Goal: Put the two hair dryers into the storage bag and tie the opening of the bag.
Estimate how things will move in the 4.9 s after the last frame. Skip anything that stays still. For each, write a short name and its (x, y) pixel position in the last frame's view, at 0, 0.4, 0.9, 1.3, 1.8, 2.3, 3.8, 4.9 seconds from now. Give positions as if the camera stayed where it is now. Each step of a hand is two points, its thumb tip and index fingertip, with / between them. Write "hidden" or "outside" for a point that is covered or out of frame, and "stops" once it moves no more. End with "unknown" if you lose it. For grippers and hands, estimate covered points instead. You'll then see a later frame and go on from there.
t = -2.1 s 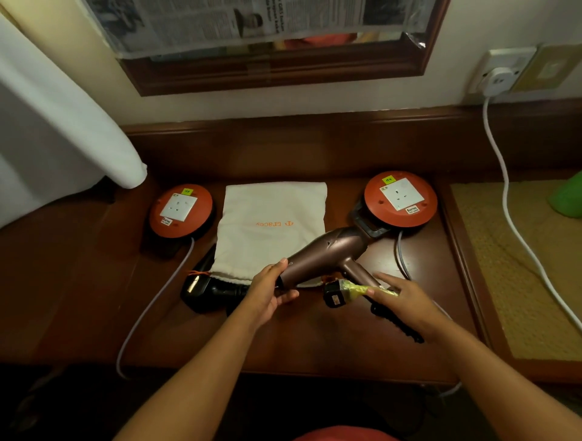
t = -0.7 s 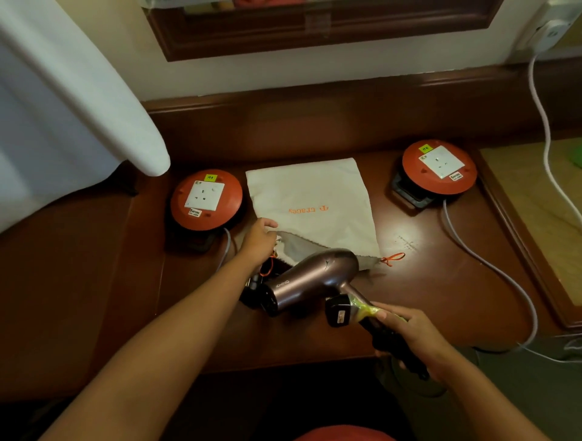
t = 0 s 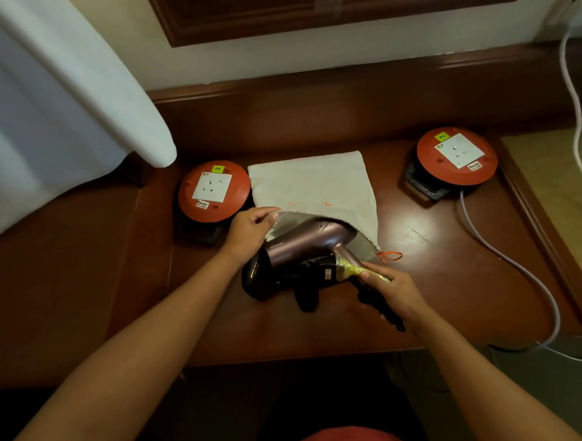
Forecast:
metallic mauve hair dryer: (323, 239) (361, 219) (378, 219) (381, 224) (384, 230) (375, 218) hidden hidden
white drawstring bag with orange cords: (314, 198) (325, 194) (337, 194) (334, 194) (336, 197) (334, 196) (326, 200) (316, 198)
left hand: (276, 213)/(279, 207) (293, 224)/(298, 216) (317, 235)/(323, 227) (299, 242)/(302, 235) (370, 281)/(365, 244) (358, 283)/(356, 264) (346, 261)/(337, 229) (341, 257)/(340, 240)
right hand: (361, 274)/(357, 259) (385, 252)/(387, 241) (365, 226)/(378, 230) (359, 220)/(377, 229) (387, 257)/(395, 242) (374, 228)/(388, 218) (363, 239)/(377, 225) (358, 224)/(359, 221)

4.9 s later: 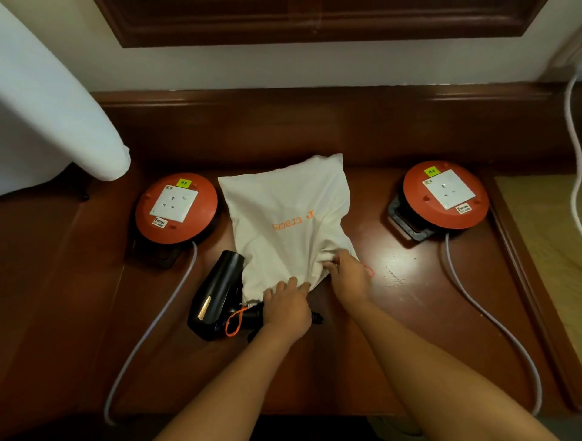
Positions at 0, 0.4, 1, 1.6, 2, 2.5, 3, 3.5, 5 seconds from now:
black hair dryer: (219, 307) (219, 307) (219, 307) (217, 313) (217, 314) (193, 334) (222, 305) (289, 270) (275, 336)
left hand: (305, 299)/(308, 277) (278, 296)/(267, 279) (240, 283)/(251, 273) (213, 297)/(201, 278) (210, 308)/(203, 297) (178, 336)/(175, 324) (206, 303)/(192, 279) (243, 279)/(243, 276) (248, 253)/(254, 257)
right hand: (329, 262)/(331, 258) (329, 274)/(329, 237) (357, 276)/(353, 254) (253, 343)/(263, 300) (247, 355)/(257, 301) (231, 383)/(239, 319) (269, 361)/(273, 295) (327, 324)/(335, 269) (325, 382)/(319, 316)

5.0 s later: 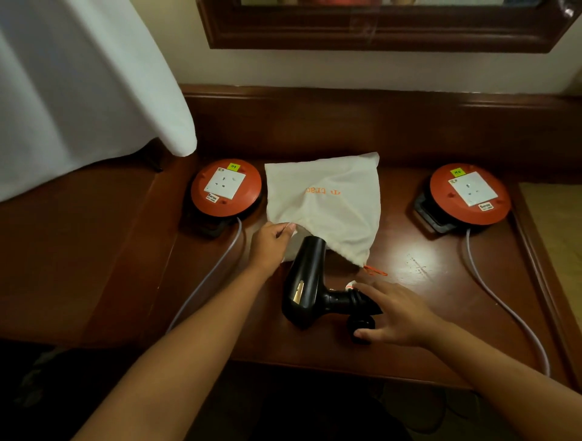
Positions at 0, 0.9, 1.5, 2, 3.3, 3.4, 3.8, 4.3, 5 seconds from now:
black hair dryer: (312, 294) (316, 238) (295, 230) (297, 245) hidden hidden hidden hidden hidden
white drawstring bag with orange cords: (325, 207) (320, 200) (316, 204) (317, 208) (321, 217) (322, 218) (320, 218) (328, 218) (330, 220)
left hand: (291, 225)/(295, 230) (284, 253)/(288, 254) (261, 262)/(261, 266) (271, 269)/(266, 265) (261, 286)/(260, 286) (261, 286)/(259, 286) (274, 251)/(261, 248) (288, 233)/(278, 226) (265, 281)/(265, 283)
right hand: (354, 332)/(350, 282) (301, 248)/(330, 228) (283, 230)/(306, 226) (287, 264)/(306, 241) (392, 260)/(388, 264) (405, 270)/(399, 272) (367, 238)/(387, 225) (369, 256)/(368, 253) (392, 302)/(387, 293)

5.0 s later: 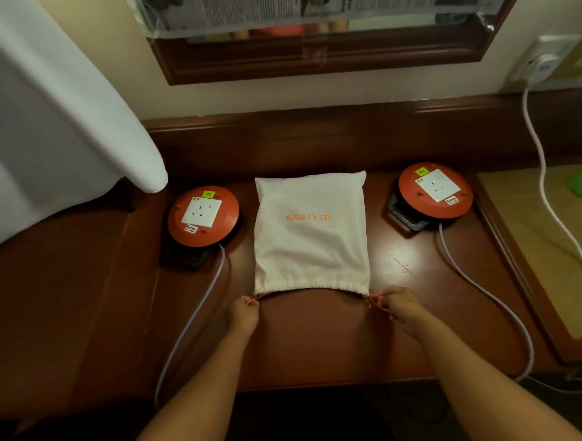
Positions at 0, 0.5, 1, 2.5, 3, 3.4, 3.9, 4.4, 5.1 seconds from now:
white drawstring bag with orange cords: (311, 233) (316, 230) (323, 230) (318, 229) (316, 230) (317, 230) (317, 230) (316, 232) (316, 226)
left hand: (256, 304)/(256, 306) (232, 301)/(239, 297) (206, 309)/(210, 303) (245, 300)/(248, 301) (291, 296)/(286, 290) (284, 292)/(284, 299) (262, 296)/(262, 303) (301, 298)/(291, 283) (284, 281)/(283, 290)
right hand: (382, 306)/(376, 297) (417, 282)/(416, 267) (450, 281)/(454, 267) (405, 284)/(396, 284) (358, 289)/(359, 289) (363, 280)/(361, 287) (378, 281)/(379, 289) (336, 286)/(339, 282) (351, 274)/(349, 277)

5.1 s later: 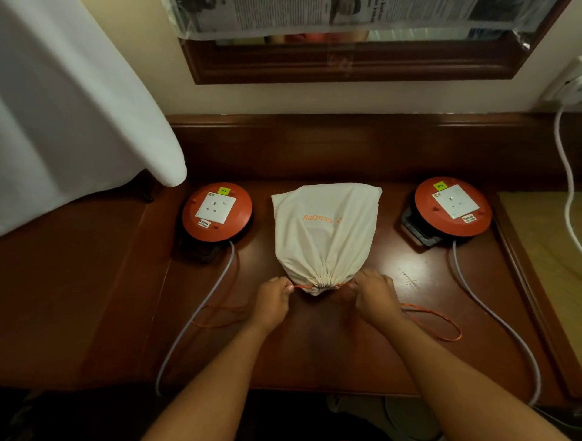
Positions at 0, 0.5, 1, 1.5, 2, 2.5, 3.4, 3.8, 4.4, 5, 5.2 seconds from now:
white drawstring bag with orange cords: (326, 233) (326, 231) (327, 242) (326, 241) (326, 239) (329, 237) (324, 235) (325, 235) (324, 232) (326, 224) (327, 218)
left hand: (290, 284)/(287, 293) (272, 276)/(270, 287) (280, 295)/(280, 300) (302, 314)/(307, 316) (286, 285)/(290, 282) (306, 259)/(320, 267) (322, 166)/(326, 170) (308, 181)/(296, 170) (298, 221)/(276, 214) (302, 218)/(284, 207) (302, 213)/(285, 202)
right hand: (357, 283)/(355, 286) (365, 276)/(366, 282) (371, 294)/(373, 298) (332, 308)/(328, 320) (354, 286)/(354, 288) (354, 261)/(346, 269) (339, 165)/(337, 169) (363, 185)/(371, 180) (344, 216)/(371, 206) (344, 213)/(374, 198) (343, 207)/(374, 192)

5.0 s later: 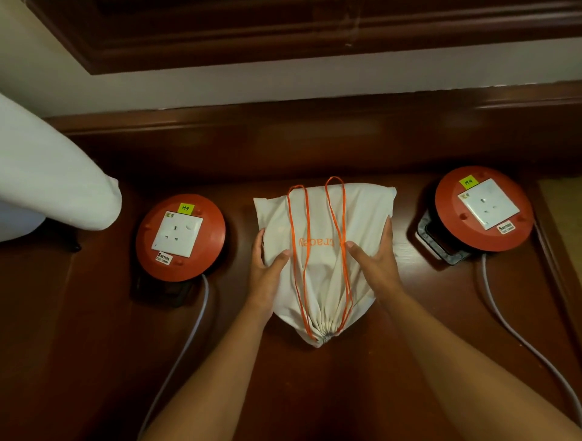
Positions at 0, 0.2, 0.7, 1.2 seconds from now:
white drawstring bag with orange cords: (323, 254) (324, 246) (320, 232) (320, 235)
left hand: (291, 249)/(267, 230) (291, 242)/(267, 222) (289, 228)/(267, 209) (285, 233)/(263, 211)
right hand: (346, 239)/(384, 212) (344, 231)/(385, 204) (338, 218)/(377, 192) (347, 222)/(370, 199)

